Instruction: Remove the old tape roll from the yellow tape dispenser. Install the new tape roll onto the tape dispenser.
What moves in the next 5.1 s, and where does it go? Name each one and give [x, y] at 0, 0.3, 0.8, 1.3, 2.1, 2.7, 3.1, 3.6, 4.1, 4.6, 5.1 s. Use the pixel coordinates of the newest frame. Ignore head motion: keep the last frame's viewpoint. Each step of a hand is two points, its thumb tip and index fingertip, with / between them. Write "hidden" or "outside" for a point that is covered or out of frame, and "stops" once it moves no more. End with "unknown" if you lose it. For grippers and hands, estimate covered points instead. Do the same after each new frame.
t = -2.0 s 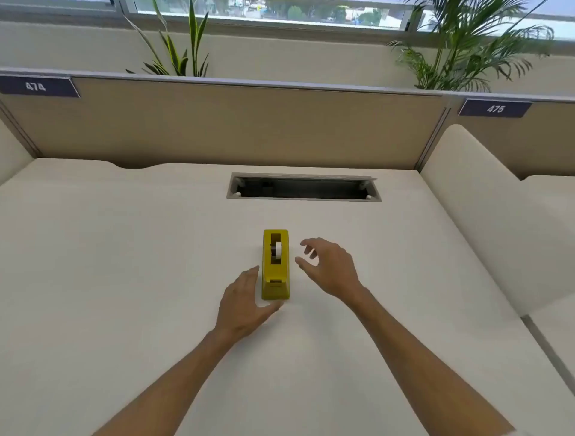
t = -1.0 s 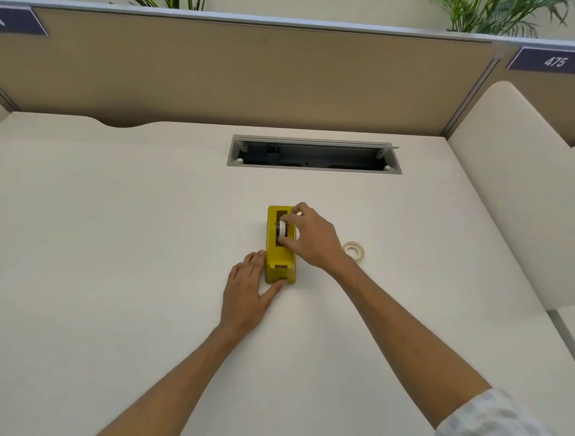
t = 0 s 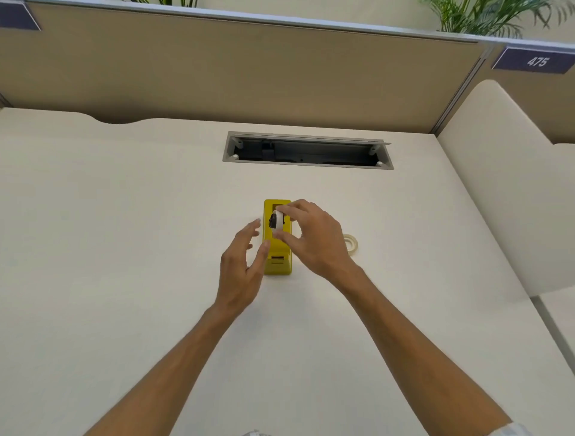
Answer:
white tape roll (nearly empty): [279, 221] [281, 235] [289, 248] [319, 253] [319, 260] [319, 265] stops
cream tape roll: [349, 244] [349, 244] [349, 244] [349, 244] [349, 244] [349, 244] [349, 244] [349, 244] [346, 244] [335, 245] [313, 267]
black tape spindle: [273, 221] [274, 235] [278, 247] [272, 244] [278, 256] [283, 261] [286, 266] [283, 264] [280, 264] [286, 260] [294, 266]
left hand: [266, 240]/[260, 220] [272, 240]/[274, 222] [274, 251]/[277, 239] [267, 248]/[269, 233] [271, 258]/[274, 241] [258, 261]/[265, 260] [278, 261]/[284, 249] [280, 271]/[281, 252] [277, 272]/[279, 252] [279, 263]/[280, 246] [286, 271]/[288, 251]
right hand: [274, 230]/[278, 207] [275, 243]/[279, 220] [282, 258]/[286, 229] [308, 260]/[316, 243] [288, 246]/[278, 250] [288, 266]/[289, 245] [289, 273]/[291, 247] [337, 261]/[344, 244] [340, 251]/[351, 232] [331, 252]/[338, 237] [314, 277]/[317, 247]

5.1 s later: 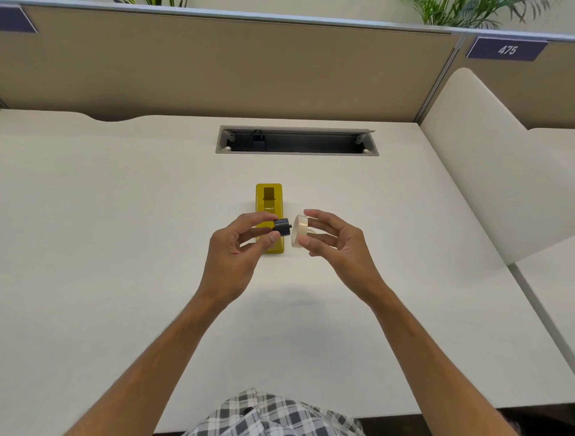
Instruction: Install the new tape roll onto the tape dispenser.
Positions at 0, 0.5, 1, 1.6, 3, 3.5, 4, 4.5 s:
cream tape roll: [299, 230] [290, 245] [287, 247] [288, 247] [270, 176] [268, 164] [267, 169] [268, 170]
black tape spindle: [281, 227] [282, 235] [282, 236] [284, 234] [270, 196] [266, 186] stops
left hand: [276, 235]/[276, 218] [281, 243]/[283, 222] [280, 243]/[282, 222] [296, 250]/[286, 211] [276, 216]/[275, 190] [270, 204]/[271, 183] [267, 206]/[272, 189] [268, 205]/[272, 189]
right hand: [300, 238]/[303, 214] [289, 244]/[290, 218] [273, 235]/[295, 230] [280, 231]/[294, 229] [271, 201]/[280, 206] [267, 193]/[275, 199] stops

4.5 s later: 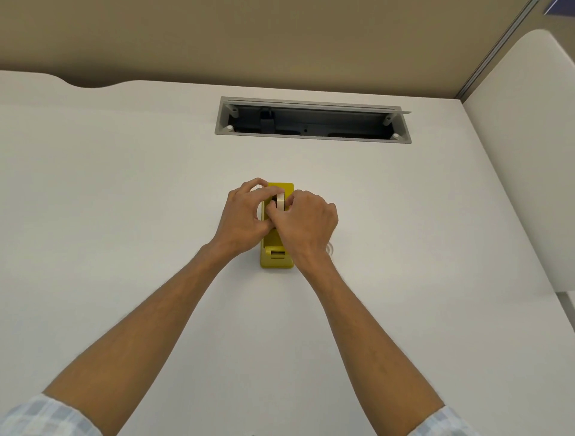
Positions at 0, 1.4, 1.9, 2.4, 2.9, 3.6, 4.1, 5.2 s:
black tape spindle: [275, 201] [283, 209] [282, 209] [277, 213] stops
left hand: [277, 213]/[282, 192] [276, 223]/[282, 195] [273, 228]/[284, 193] [279, 232]/[269, 179] [277, 231]/[269, 184] [280, 213]/[282, 188] [284, 215]/[281, 189] [282, 211]/[280, 192]
right hand: [276, 199]/[286, 211] [274, 205]/[282, 206] [271, 210]/[282, 194] [275, 223]/[278, 184] [271, 221]/[276, 193] [273, 225]/[273, 198] [288, 235]/[282, 213] [291, 229]/[284, 210]

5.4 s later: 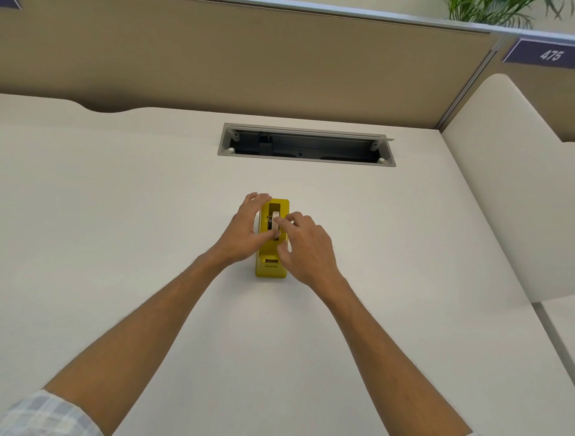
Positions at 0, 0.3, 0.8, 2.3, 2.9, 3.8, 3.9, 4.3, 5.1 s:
left hand: [279, 226]/[272, 198] [278, 225]/[277, 205] [281, 226]/[278, 207] stops
right hand: [284, 238]/[278, 220] [284, 240]/[278, 220] [283, 240]/[278, 221] [286, 239]/[279, 218] [281, 225]/[278, 211] [282, 213]/[277, 216] [280, 212]/[278, 215] [278, 216]/[279, 215] [282, 219]/[282, 218]

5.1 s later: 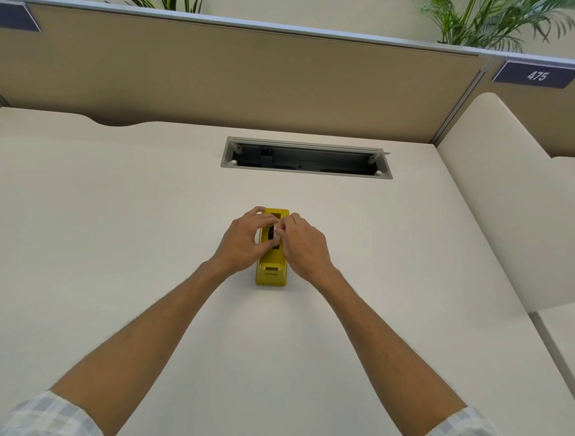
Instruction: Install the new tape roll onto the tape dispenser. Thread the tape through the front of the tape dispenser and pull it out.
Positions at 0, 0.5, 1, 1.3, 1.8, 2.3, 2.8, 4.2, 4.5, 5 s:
left hand: [279, 239]/[278, 220] [275, 241]/[277, 219] [268, 240]/[275, 216] [269, 239]/[267, 210] [269, 239]/[261, 211] [270, 239]/[260, 213] [270, 239]/[260, 213] [278, 255]/[278, 261] [277, 246]/[278, 258] [277, 239]/[278, 252]
right hand: [282, 228]/[282, 227] [284, 235]/[283, 237] [281, 242]/[283, 245] [280, 241]/[283, 244] [281, 242]/[284, 245] [281, 251]/[284, 252] [280, 266]/[281, 268] [279, 279]/[280, 278] stops

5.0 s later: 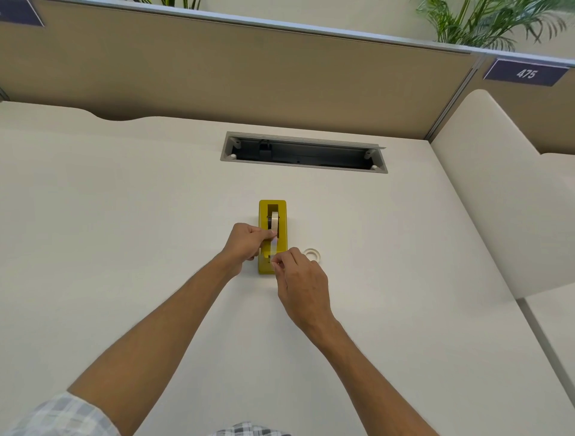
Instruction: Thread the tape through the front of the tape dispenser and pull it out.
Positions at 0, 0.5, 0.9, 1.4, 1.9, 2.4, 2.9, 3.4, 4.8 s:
left hand: [276, 227]/[277, 240] [278, 241]/[277, 246] [270, 224]/[274, 248] [276, 239]/[275, 211] [277, 232]/[277, 211] [277, 235]/[278, 210] [276, 227]/[278, 212] [278, 230]/[279, 214] [278, 235]/[277, 212]
right hand: [277, 261]/[278, 263] [278, 260]/[279, 261] [279, 259]/[280, 262] [281, 252]/[281, 253] [284, 209]/[284, 206] [283, 191]/[282, 191] [280, 193]/[281, 193] stops

